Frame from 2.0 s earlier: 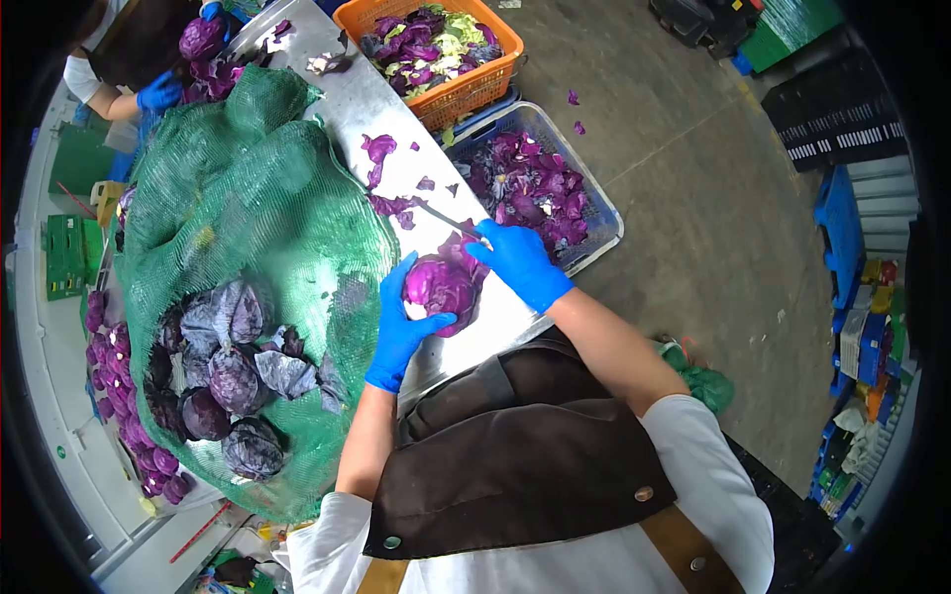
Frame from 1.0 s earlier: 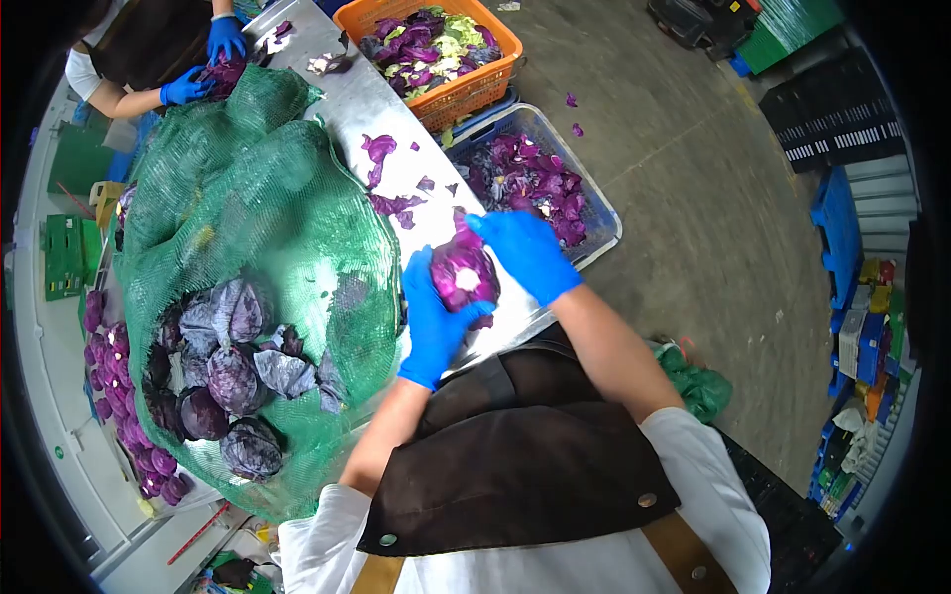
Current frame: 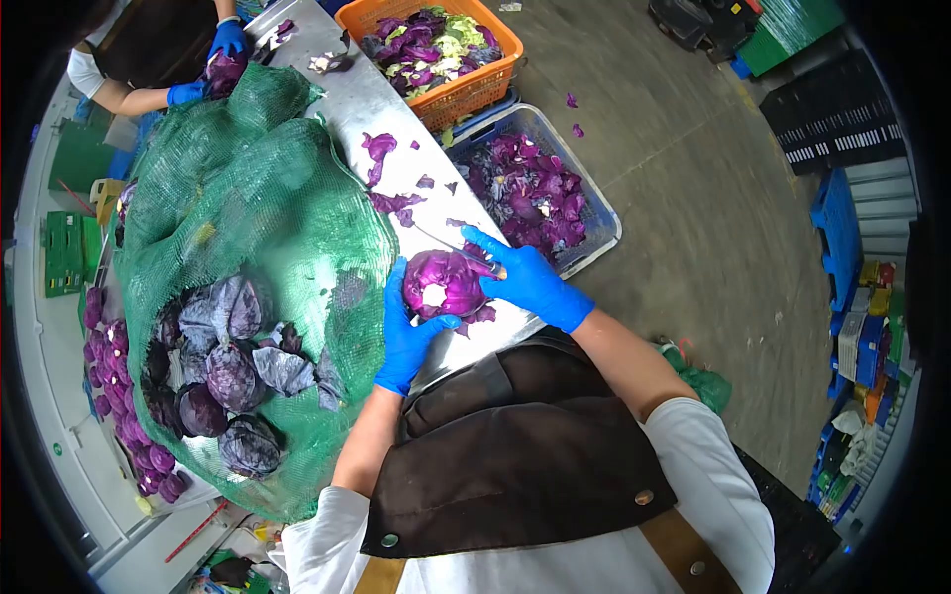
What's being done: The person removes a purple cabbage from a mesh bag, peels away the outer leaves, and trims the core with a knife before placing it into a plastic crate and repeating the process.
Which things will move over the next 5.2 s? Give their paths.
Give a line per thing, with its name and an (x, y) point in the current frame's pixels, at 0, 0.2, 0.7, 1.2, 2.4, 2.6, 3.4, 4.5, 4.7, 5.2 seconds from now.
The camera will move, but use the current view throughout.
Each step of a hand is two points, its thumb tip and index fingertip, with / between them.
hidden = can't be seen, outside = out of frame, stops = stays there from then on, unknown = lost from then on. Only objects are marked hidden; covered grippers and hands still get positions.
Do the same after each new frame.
peeled bright purple cabbage: (441, 287) (429, 287) (416, 289) (415, 290) (439, 292) (427, 291) (398, 300) (228, 470) (197, 500) hidden
curved trimming knife: (458, 249) (470, 227) (494, 181) (469, 215) (446, 255) (454, 262) (450, 265) (506, 198) (483, 208) (437, 238)
left hand: (458, 319)/(403, 263) (449, 310)/(389, 271) (394, 318)/(389, 254) (385, 325)/(386, 254) (458, 321)/(395, 276) (449, 307)/(389, 275) (354, 315)/(383, 275) (222, 498)/(213, 458) (197, 521)/(191, 497) (142, 447)/(134, 433)
right hand: (483, 285)/(469, 227) (481, 285)/(493, 216) (501, 219)/(517, 170) (458, 253)/(454, 248) (465, 277)/(469, 263) (456, 274)/(463, 265) (441, 275)/(437, 261) (495, 221)/(490, 219) (478, 245)/(475, 242) (430, 273)/(430, 273)

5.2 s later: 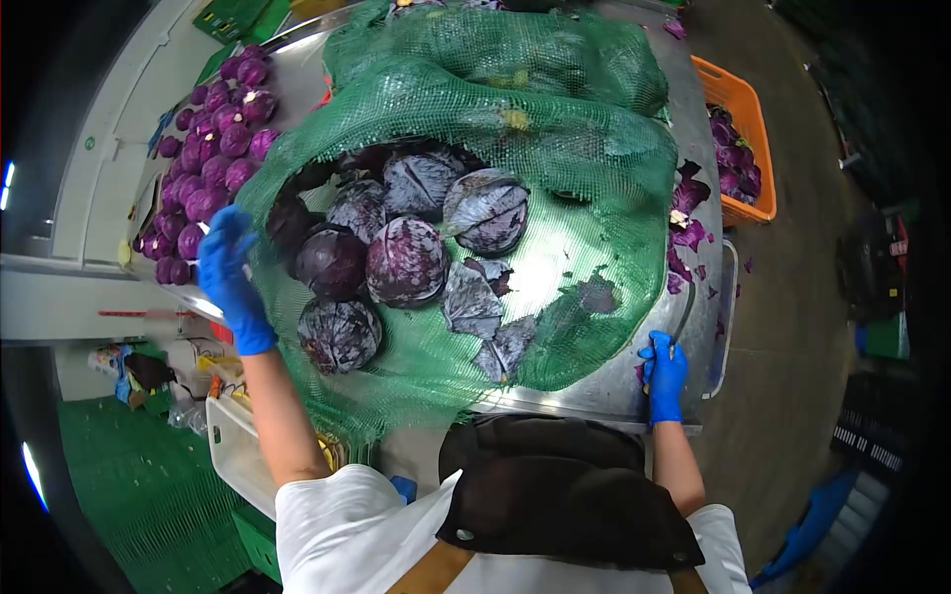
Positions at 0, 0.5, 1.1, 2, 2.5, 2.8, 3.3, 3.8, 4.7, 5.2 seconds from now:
purple cabbage with grey outer leaves: (487, 212) (544, 250) (552, 260) (676, 348) (682, 346) (678, 346) (690, 351) (665, 358) (680, 354) (681, 366)
curved trimming knife: (684, 319) (677, 326) (678, 330) (727, 369) (700, 365) (691, 345) hidden hidden hidden hidden
left hand: (230, 243)/(233, 218) (559, 277)/(531, 227) (561, 252)/(541, 230) (692, 381)/(683, 307) (699, 383)/(685, 307) (694, 385)/(683, 305) (712, 374)/(708, 305) (675, 384)/(678, 311) (699, 395)/(695, 318) (684, 407)/(701, 327)
right hand: (659, 338)/(653, 336) (656, 342)/(650, 342) (664, 352)/(657, 351) (717, 375)/(726, 361) (695, 382)/(700, 379) (684, 370)/(685, 362) (720, 382)/(742, 351) (727, 347)/(742, 335) (715, 359)/(720, 340) (729, 354)/(740, 335)

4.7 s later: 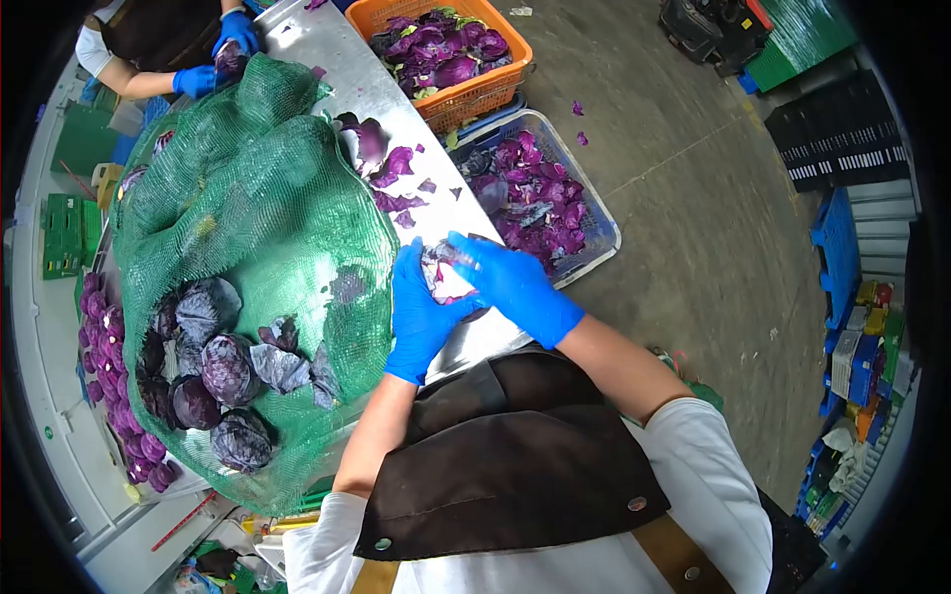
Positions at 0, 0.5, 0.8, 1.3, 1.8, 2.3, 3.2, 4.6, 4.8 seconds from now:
purple cabbage with grey outer leaves: (452, 278) (450, 293) (450, 273) (442, 274) (457, 262) (450, 276) (449, 278) (466, 263) (445, 279)
curved trimming knife: hidden hidden hidden hidden hidden hidden hidden (488, 187) (510, 191)
left hand: (485, 306)/(417, 244) (465, 333)/(414, 253) (479, 300)/(409, 244) (461, 304)/(398, 236) (482, 274)/(423, 224) (471, 314)/(408, 254) (454, 313)/(409, 241) (491, 299)/(428, 235) (469, 319)/(406, 260)
right hand: (465, 264)/(471, 237) (488, 243)/(498, 210) (465, 248)/(469, 225) (455, 256)/(464, 213) (464, 252)/(465, 218) (466, 221)/(475, 225) (497, 255)/(503, 238) (479, 200)/(497, 205) (497, 205)/(519, 191)

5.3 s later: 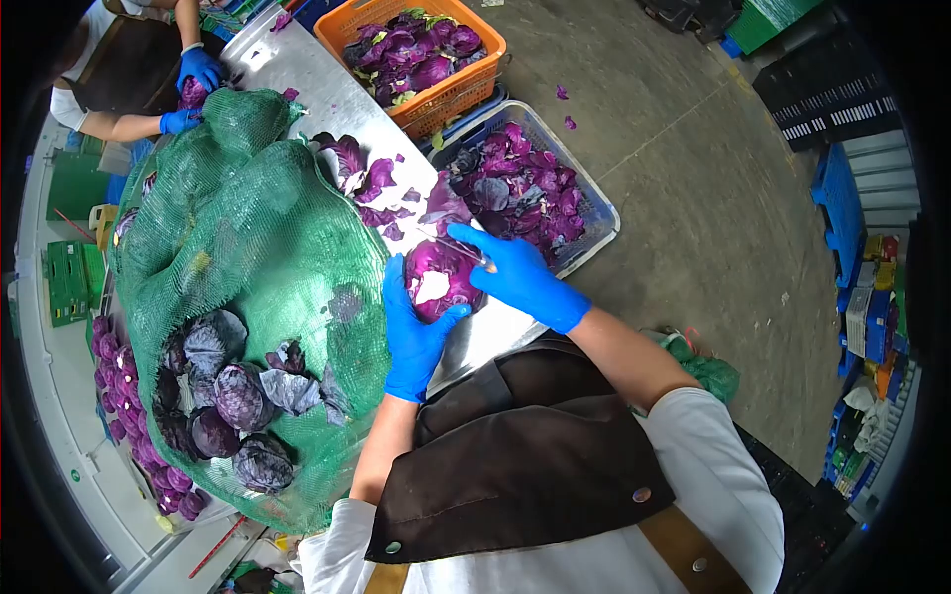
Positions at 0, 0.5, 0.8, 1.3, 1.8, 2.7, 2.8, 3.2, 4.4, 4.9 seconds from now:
curved trimming knife: (462, 248) (454, 246) (447, 238) (479, 195) (460, 241) (478, 214) (461, 247) (482, 240) (466, 244) (434, 258)
left hand: (465, 308)/(399, 261) (441, 324)/(390, 263) (436, 325)/(391, 263) (440, 325)/(398, 256) (487, 294)/(405, 240) (467, 321)/(403, 257) (468, 316)/(403, 253) (456, 321)/(399, 251) (448, 315)/(371, 262) (469, 286)/(390, 245)
right hand: (477, 273)/(464, 229) (470, 275)/(439, 241) (465, 275)/(443, 249) (495, 256)/(494, 216) (476, 273)/(488, 219) (464, 236)/(495, 198) (447, 280)/(481, 225) (480, 264)/(483, 242) (446, 272)/(447, 249) (459, 281)/(463, 232)

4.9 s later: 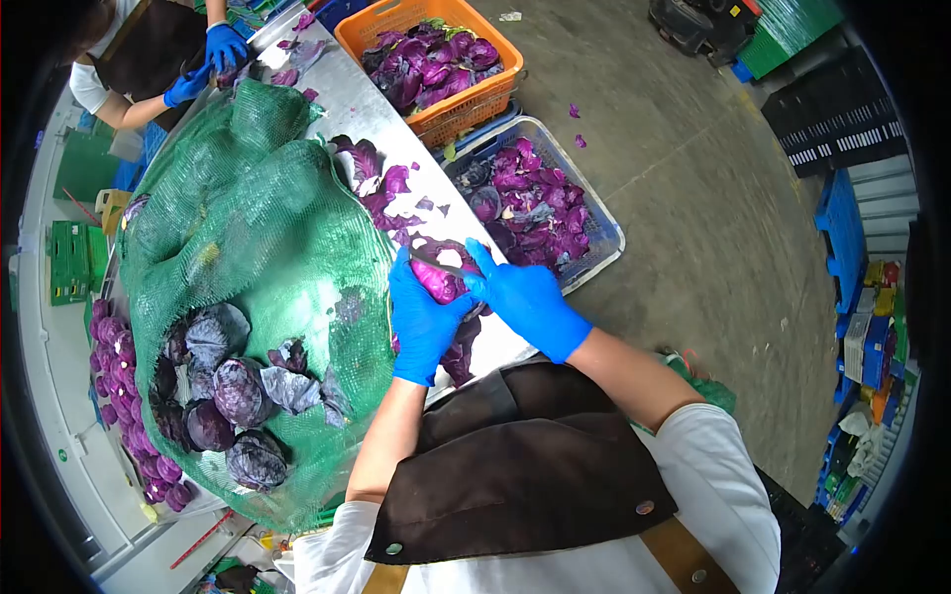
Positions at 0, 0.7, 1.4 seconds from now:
purple cabbage with grey outer leaves: (443, 273) (435, 304) (445, 307)
curved trimming knife: (446, 266) (469, 266) (463, 265)
left hand: (478, 296)/(403, 251) (464, 336)/(393, 284) (466, 348)/(407, 271)
right hand: (469, 290)/(475, 243) (457, 277)/(497, 219) (451, 288)/(444, 230)

